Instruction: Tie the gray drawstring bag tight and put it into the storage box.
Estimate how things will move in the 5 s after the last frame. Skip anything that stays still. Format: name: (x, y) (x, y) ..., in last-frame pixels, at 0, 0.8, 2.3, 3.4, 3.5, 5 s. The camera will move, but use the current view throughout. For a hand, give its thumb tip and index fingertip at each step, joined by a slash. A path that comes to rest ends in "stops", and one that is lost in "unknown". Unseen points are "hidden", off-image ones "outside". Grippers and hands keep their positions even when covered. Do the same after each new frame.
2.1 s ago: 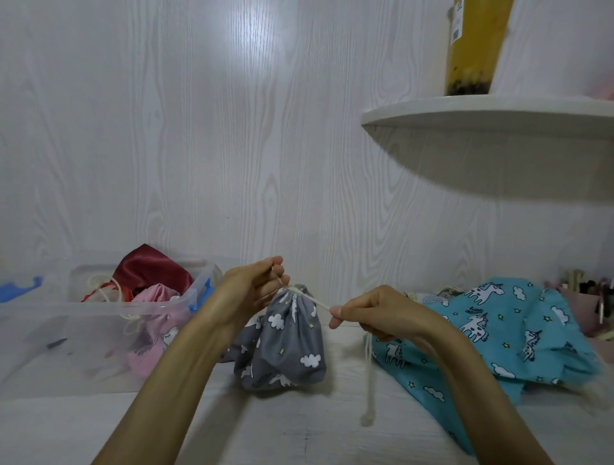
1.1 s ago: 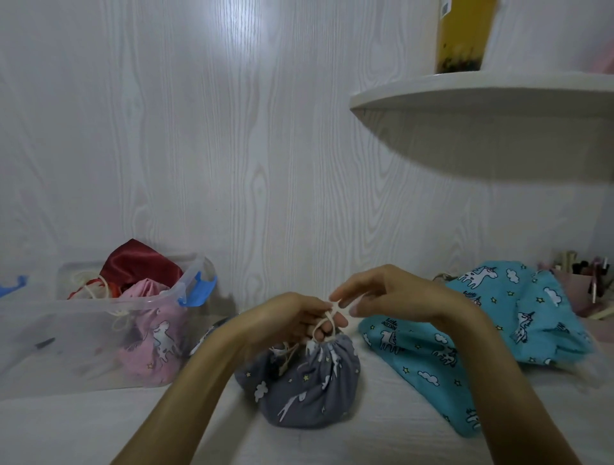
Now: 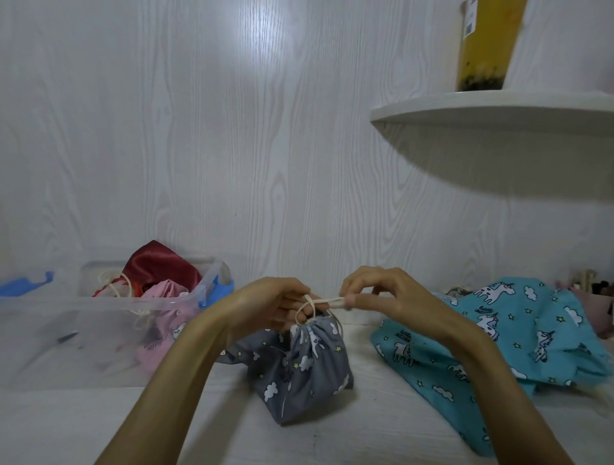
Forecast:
gray unicorn-print drawstring bag: (301, 369) (304, 367) (298, 355) (297, 381) (293, 388) (183, 222)
left hand: (311, 291)/(327, 310) (315, 292)/(328, 305) (336, 290)/(329, 284) (305, 327)/(296, 328) (301, 329)/(289, 331) (141, 218)/(159, 194)
right hand: (337, 298)/(341, 312) (336, 306)/(335, 308) (325, 292)/(315, 301) (347, 341)/(346, 344) (336, 356)/(333, 359) (231, 236)/(211, 198)

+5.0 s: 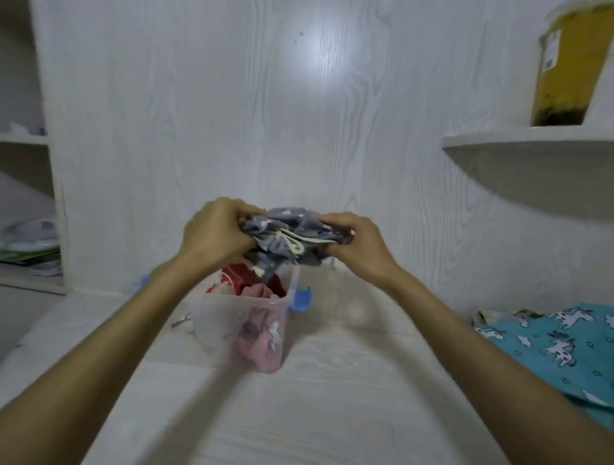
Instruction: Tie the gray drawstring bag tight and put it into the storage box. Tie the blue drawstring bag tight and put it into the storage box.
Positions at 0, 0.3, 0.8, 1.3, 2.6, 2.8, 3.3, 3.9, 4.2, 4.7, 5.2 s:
gray unicorn-print drawstring bag: (290, 238) (232, 290) (233, 302) (272, 298) (262, 287) stops
blue unicorn-print drawstring bag: (561, 357) (561, 357) (561, 357) (561, 357) (511, 315) (421, 364) (420, 366) (406, 375) (431, 393) (405, 384) (402, 384)
left hand: (258, 234)/(270, 214) (211, 287)/(228, 281) (227, 283)/(234, 283) (268, 273)/(259, 280) (418, 292)/(430, 283) (365, 325)/(372, 304) (419, 392)/(387, 382) (420, 438)/(372, 427) (354, 399)/(343, 415) (261, 419)/(259, 399) (396, 428)/(384, 428)
right hand: (323, 250)/(310, 218) (260, 286)/(259, 305) (261, 285)/(277, 307) (301, 282)/(307, 297) (486, 308)/(480, 294) (408, 368)/(392, 339) (467, 383)/(479, 372) (450, 406)/(462, 421) (519, 410)/(545, 448) (568, 455)/(563, 441) (442, 425)/(456, 441)

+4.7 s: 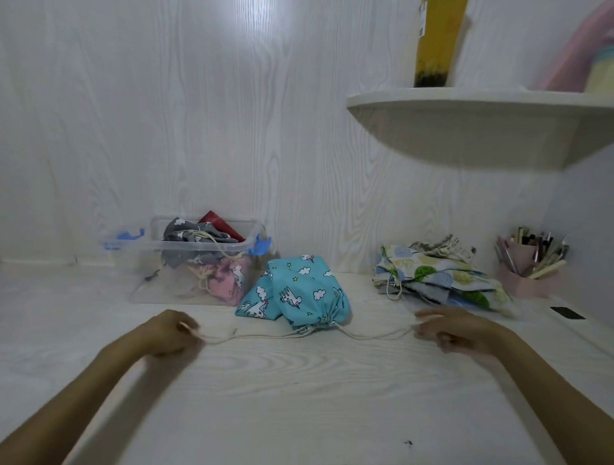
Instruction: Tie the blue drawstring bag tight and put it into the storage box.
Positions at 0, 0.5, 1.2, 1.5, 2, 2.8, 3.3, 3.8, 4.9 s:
blue unicorn-print drawstring bag: (297, 292) (296, 293) (294, 275) (298, 276) (295, 258) (290, 272) (299, 269) (301, 267) (294, 296)
left hand: (196, 339)/(195, 326) (302, 331)/(294, 333) (281, 238)/(278, 264) (287, 237)/(290, 257) (261, 212)/(278, 218) (300, 216)/(303, 227) (318, 229)/(322, 226) (314, 212)/(322, 215) (313, 255)/(321, 261)
right hand: (416, 331)/(416, 324) (336, 324)/(344, 333) (347, 248)/(356, 271) (351, 250)/(354, 270) (324, 217)/(331, 235) (316, 228)/(317, 219) (317, 214)/(317, 218) (323, 214)/(323, 210) (320, 269)/(334, 284)

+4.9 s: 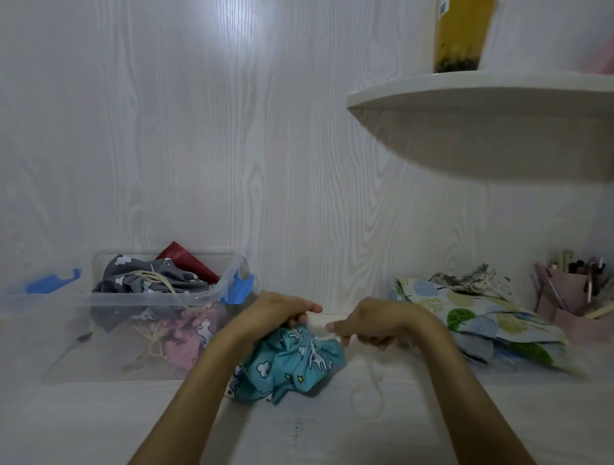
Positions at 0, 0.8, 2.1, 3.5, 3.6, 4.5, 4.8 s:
blue unicorn-print drawstring bag: (286, 364) (291, 365) (274, 353) (273, 347) (273, 346) (269, 340) (267, 338)
left hand: (312, 302)/(323, 310) (329, 288)/(335, 322) (309, 284)/(313, 302) (310, 285)/(311, 277) (310, 281)/(314, 280) (302, 266)/(301, 274) (295, 262)/(296, 269)
right hand: (323, 323)/(343, 344) (333, 315)/(315, 301) (321, 296)/(317, 293) (313, 290)/(310, 291) (320, 277)/(321, 283) (330, 257)/(328, 266) (361, 310)/(360, 284)

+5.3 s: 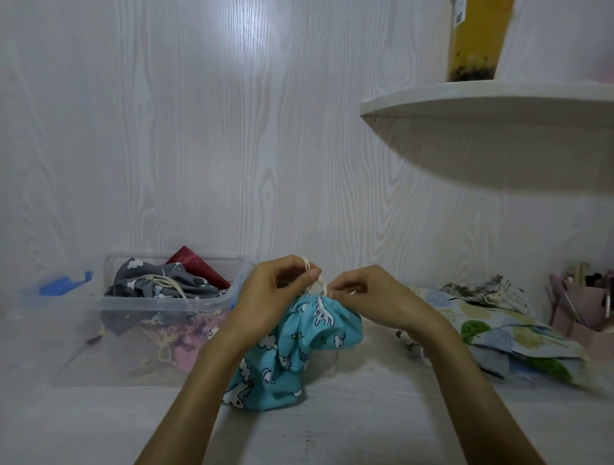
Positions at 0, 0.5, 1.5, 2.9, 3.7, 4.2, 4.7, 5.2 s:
blue unicorn-print drawstring bag: (287, 350) (282, 337) (294, 362) (295, 360) (288, 359) (292, 364) (299, 358) (299, 351)
left hand: (316, 271)/(321, 274) (290, 256)/(299, 257) (334, 291)/(346, 302) (336, 291)/(340, 299) (334, 303)/(336, 292) (336, 317)/(343, 302) (333, 293)/(334, 286) (331, 283)/(328, 280)
right hand: (325, 290)/(318, 295) (342, 267)/(342, 282) (359, 279)/(379, 307) (360, 269)/(358, 287) (339, 290)/(339, 285) (335, 311)/(325, 312) (339, 296)/(327, 305) (333, 290)/(326, 291)

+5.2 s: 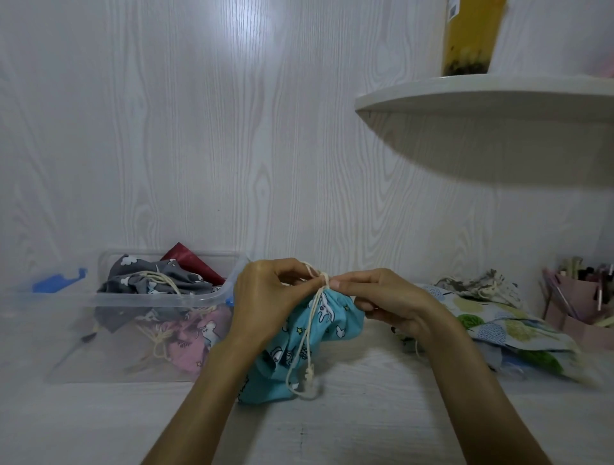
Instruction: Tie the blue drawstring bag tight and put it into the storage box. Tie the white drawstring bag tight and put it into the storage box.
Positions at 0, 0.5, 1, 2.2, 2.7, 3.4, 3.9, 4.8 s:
blue unicorn-print drawstring bag: (293, 345) (287, 340) (291, 339) (268, 361) (290, 363) (161, 278) (174, 296) (170, 281)
white leaf-print drawstring bag: (504, 330) (504, 330) (504, 330) (504, 330) (504, 330) (504, 330) (504, 330) (514, 322)
left hand: (325, 278)/(322, 275) (316, 263)/(316, 269) (323, 275)/(319, 280) (232, 355)/(199, 394) (274, 362)/(254, 357) (135, 265)/(141, 229) (150, 284)/(170, 274) (438, 308)/(440, 325)
right hand: (327, 285)/(320, 286) (332, 259)/(334, 264) (346, 263)/(349, 276) (288, 361)/(288, 329) (304, 348)/(296, 339) (203, 276)/(200, 291) (208, 276)/(211, 294) (454, 303)/(449, 299)

